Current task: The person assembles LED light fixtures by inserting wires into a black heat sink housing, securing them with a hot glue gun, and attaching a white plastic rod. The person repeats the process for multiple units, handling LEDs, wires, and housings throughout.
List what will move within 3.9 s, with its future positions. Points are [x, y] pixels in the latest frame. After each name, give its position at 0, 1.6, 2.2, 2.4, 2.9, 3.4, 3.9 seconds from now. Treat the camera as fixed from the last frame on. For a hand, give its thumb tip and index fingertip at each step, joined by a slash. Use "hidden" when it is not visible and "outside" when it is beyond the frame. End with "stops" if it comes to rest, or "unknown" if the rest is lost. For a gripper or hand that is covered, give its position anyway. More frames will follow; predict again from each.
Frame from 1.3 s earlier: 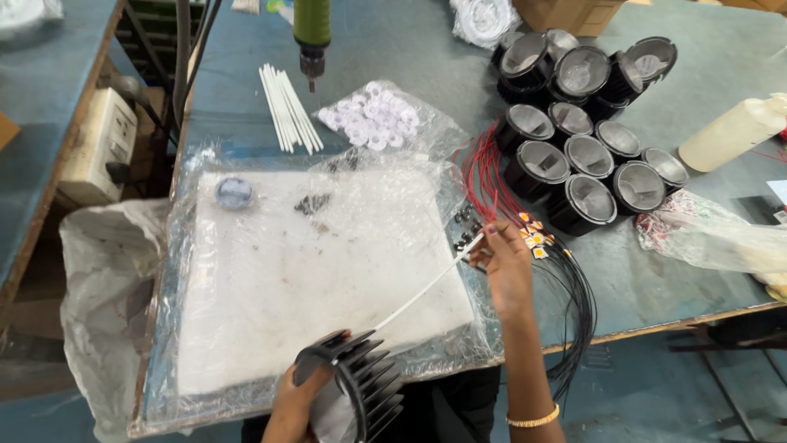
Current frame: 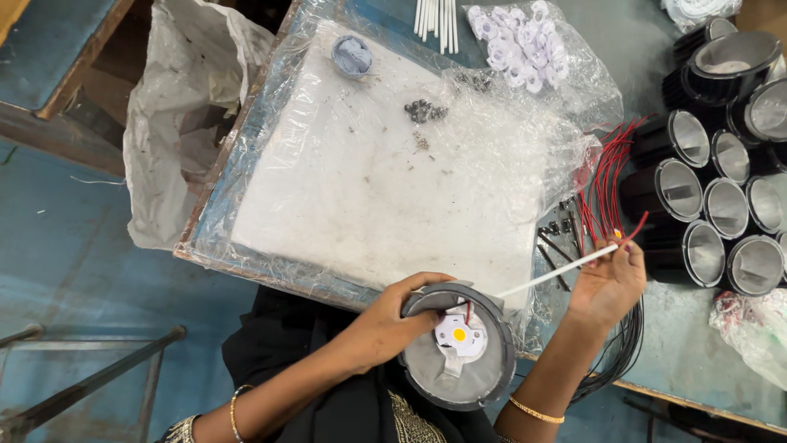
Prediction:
black finned heat sink housing with LED: [459, 346] [460, 315] [453, 302] [423, 292] [415, 279] [442, 263] [462, 254]
white plastic tube with red and black wires: [556, 272] [540, 280] [568, 300] [575, 312] [499, 317] [511, 327] [541, 327]
left hand: [439, 318]/[456, 286] [456, 292]/[464, 278] [443, 277]/[453, 278] [426, 266]/[451, 281] [419, 262]/[441, 267] [428, 252]/[425, 237] [428, 256]/[413, 214]
right hand: [627, 247]/[626, 242] [523, 281]/[524, 275] [504, 282]/[501, 275] [497, 282]/[482, 273] [476, 293]/[466, 259] [463, 316]/[453, 266] [478, 301]/[490, 264]

